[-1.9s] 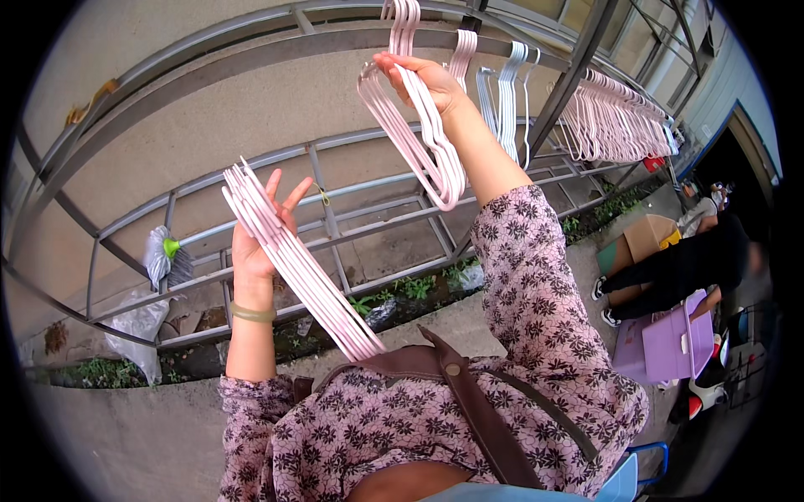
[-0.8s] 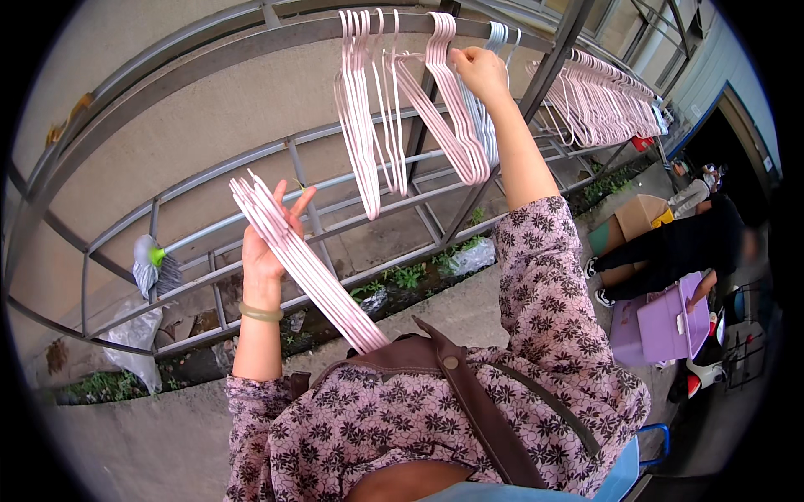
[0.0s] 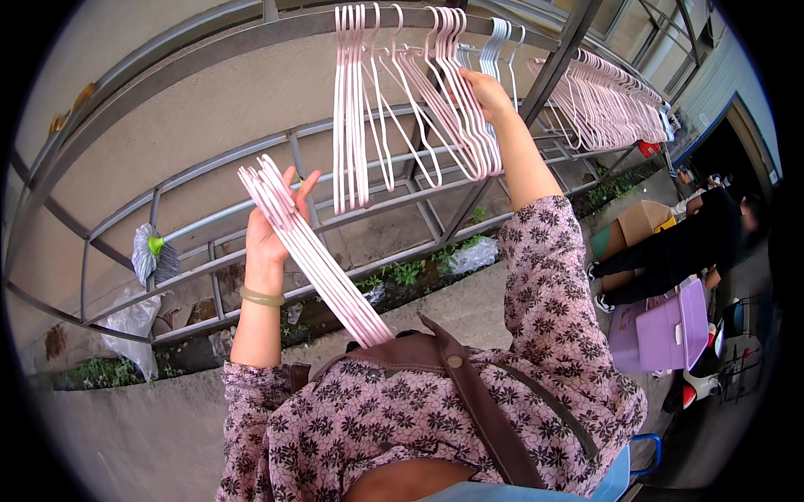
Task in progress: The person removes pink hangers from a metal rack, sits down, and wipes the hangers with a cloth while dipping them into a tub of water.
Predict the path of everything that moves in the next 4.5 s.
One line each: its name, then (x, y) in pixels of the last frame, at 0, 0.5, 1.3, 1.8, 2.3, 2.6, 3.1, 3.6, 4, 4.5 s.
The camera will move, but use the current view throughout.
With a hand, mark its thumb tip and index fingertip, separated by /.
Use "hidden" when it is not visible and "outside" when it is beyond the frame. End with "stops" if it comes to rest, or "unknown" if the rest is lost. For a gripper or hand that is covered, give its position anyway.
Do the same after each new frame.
bunch of pink hangers: (312, 255) (304, 237) (216, 242) (229, 256) (250, 212) (297, 150) (298, 118) (299, 130) stops
bunch of pink hangers: (459, 107) (406, 96) stops
left hand: (278, 186)/(291, 167) (254, 165)/(265, 144) (164, 281)/(148, 248) (225, 210)/(239, 202) (245, 138)/(253, 134) (261, 53)/(283, 55) (280, 48)/(292, 52) (262, 72)/(273, 72) (268, 67)/(275, 72) (259, 71)/(260, 68)
right hand: (460, 68)/(451, 79) (299, 258)/(314, 234) (250, 199)/(222, 192) (234, 184)/(224, 153) (236, 236)/(235, 235) (259, 130)/(246, 134) (271, 91)/(253, 101) (287, 121)/(297, 115) (252, 40)/(271, 36) (258, 12)/(272, 14)

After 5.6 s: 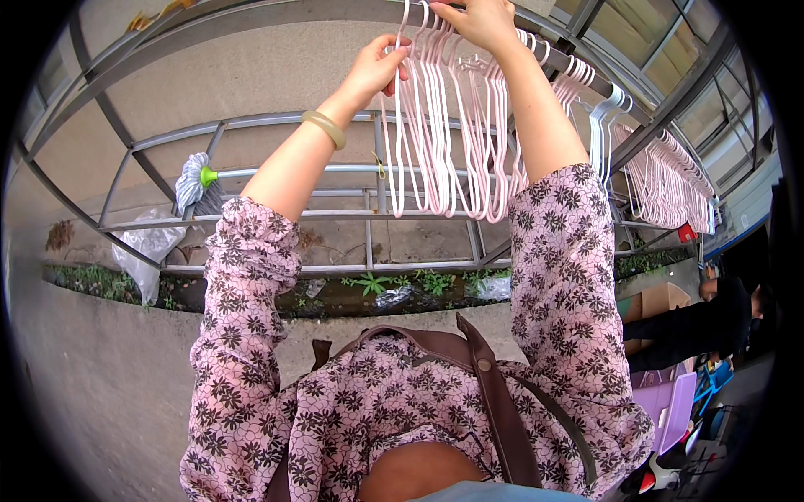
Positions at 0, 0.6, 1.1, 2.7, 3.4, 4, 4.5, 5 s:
bunch of pink hangers: (490, 132) (503, 133) (535, 195) hidden hidden hidden hidden hidden
bunch of pink hangers: (425, 123) (431, 126) (451, 169) hidden hidden hidden hidden hidden
left hand: (405, 50)/(410, 46) (408, 55)/(399, 47) (378, 169)/(400, 139) unknown
right hand: (437, 7)/outside outside (594, 247)/(588, 238) unknown

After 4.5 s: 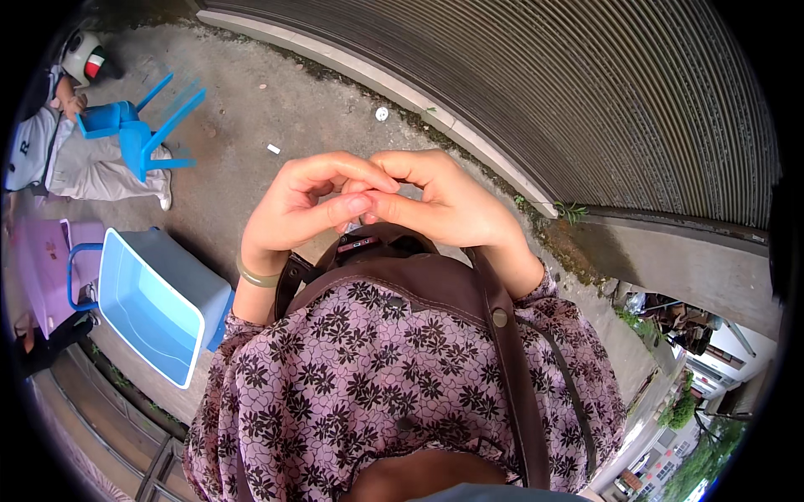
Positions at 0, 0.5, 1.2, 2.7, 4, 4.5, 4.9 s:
left hand: (366, 199)/(385, 185) outside unknown
right hand: (370, 205)/(364, 201) outside unknown

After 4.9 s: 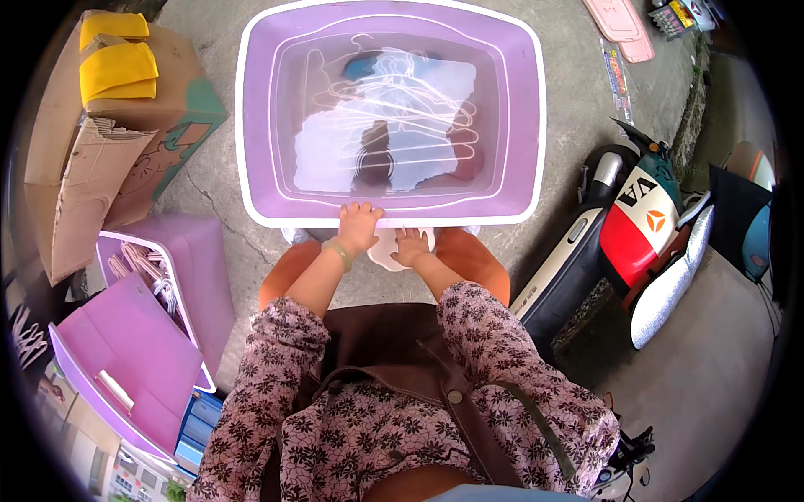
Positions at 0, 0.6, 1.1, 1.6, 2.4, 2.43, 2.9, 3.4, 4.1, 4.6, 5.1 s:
left hand: (377, 236)/(381, 215) (372, 224)/(376, 218) (374, 224)/(377, 219) (373, 210)/(375, 204) (367, 207)/(373, 197) (367, 207)/(373, 197) (382, 213)/(384, 198) (373, 184)/(380, 175) (380, 189)/(386, 182) (347, 171)/(350, 166) (372, 108)/(368, 105)
right hand: (392, 257)/(399, 227) (391, 257)/(382, 241) (381, 236)/(374, 225) (374, 262)/(370, 254) (386, 220)/(386, 199) (386, 220)/(386, 199) (387, 208)/(388, 194) (398, 182)/(397, 171) (407, 170)/(404, 159) (450, 135)/(435, 119) (429, 140)/(436, 114)

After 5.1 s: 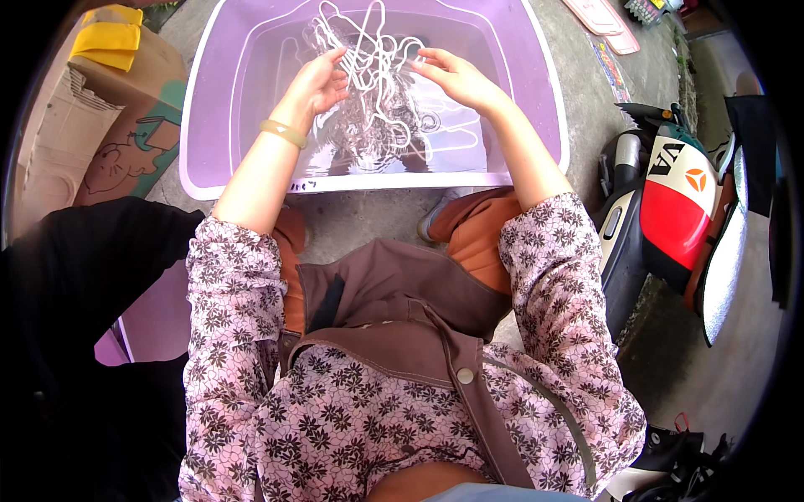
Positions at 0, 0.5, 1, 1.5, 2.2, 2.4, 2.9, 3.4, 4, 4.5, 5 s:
bundle of pale pink hangers: (371, 82) (371, 82) (354, 77) (365, 89) (360, 91) (386, 95) (374, 106) (379, 44) (281, 15) (321, 43) (283, 22)
left hand: (343, 49)/(342, 60) (286, 71)/(304, 67) (271, 72)/(290, 64) (264, 73)/(286, 69) (272, 68)/(295, 63) (269, 72)/(291, 66) (269, 76)/(293, 68) (273, 68)/(298, 59) (347, 89)/(332, 56) (379, 96)/(361, 84) (343, 25)/(361, 19)
right hand: (415, 66)/(424, 52) (427, 104)/(428, 88) (353, 78)/(378, 52) (426, 84)/(434, 67) (426, 143)/(442, 101) (468, 140)/(469, 94) (409, 135)/(413, 118) (468, 82)/(472, 82) (483, 60)/(484, 50) (383, 48)/(389, 17) outside

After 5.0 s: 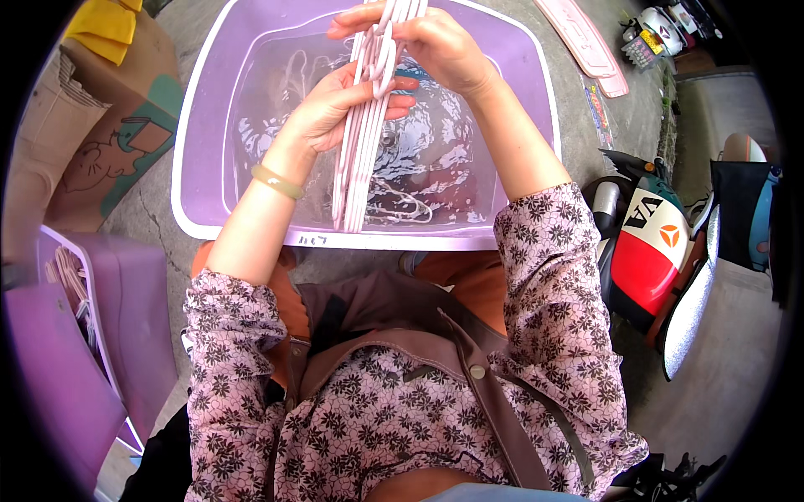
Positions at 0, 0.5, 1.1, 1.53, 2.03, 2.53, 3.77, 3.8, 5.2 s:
bundle of pale pink hangers: (368, 107) (352, 111) (301, 128) (297, 132) (291, 135) (289, 138) (333, 127) (330, 124) (342, 132)
dark teal cloth: (408, 75) (408, 75) (408, 75) (408, 75) (408, 75) (354, 52) (437, 140) (438, 135) (361, 119)
left hand: (384, 76)/(398, 67) (294, 50)/(349, 47) (248, 66)/(298, 73) (264, 82)/(283, 85) (263, 95)/(284, 96) (258, 103)/(282, 105) (288, 84)/(316, 75) (286, 81)/(313, 74) (354, 100)/(368, 108)
right hand: (389, 23)/(346, 14) (380, 7)/(339, 19) (420, 191)/(418, 185) (399, 150)/(396, 142) (380, 107)/(379, 90) (399, 111)/(392, 97) (465, 108)/(453, 107) (470, 100)/(457, 99) (360, 80)/(369, 80)

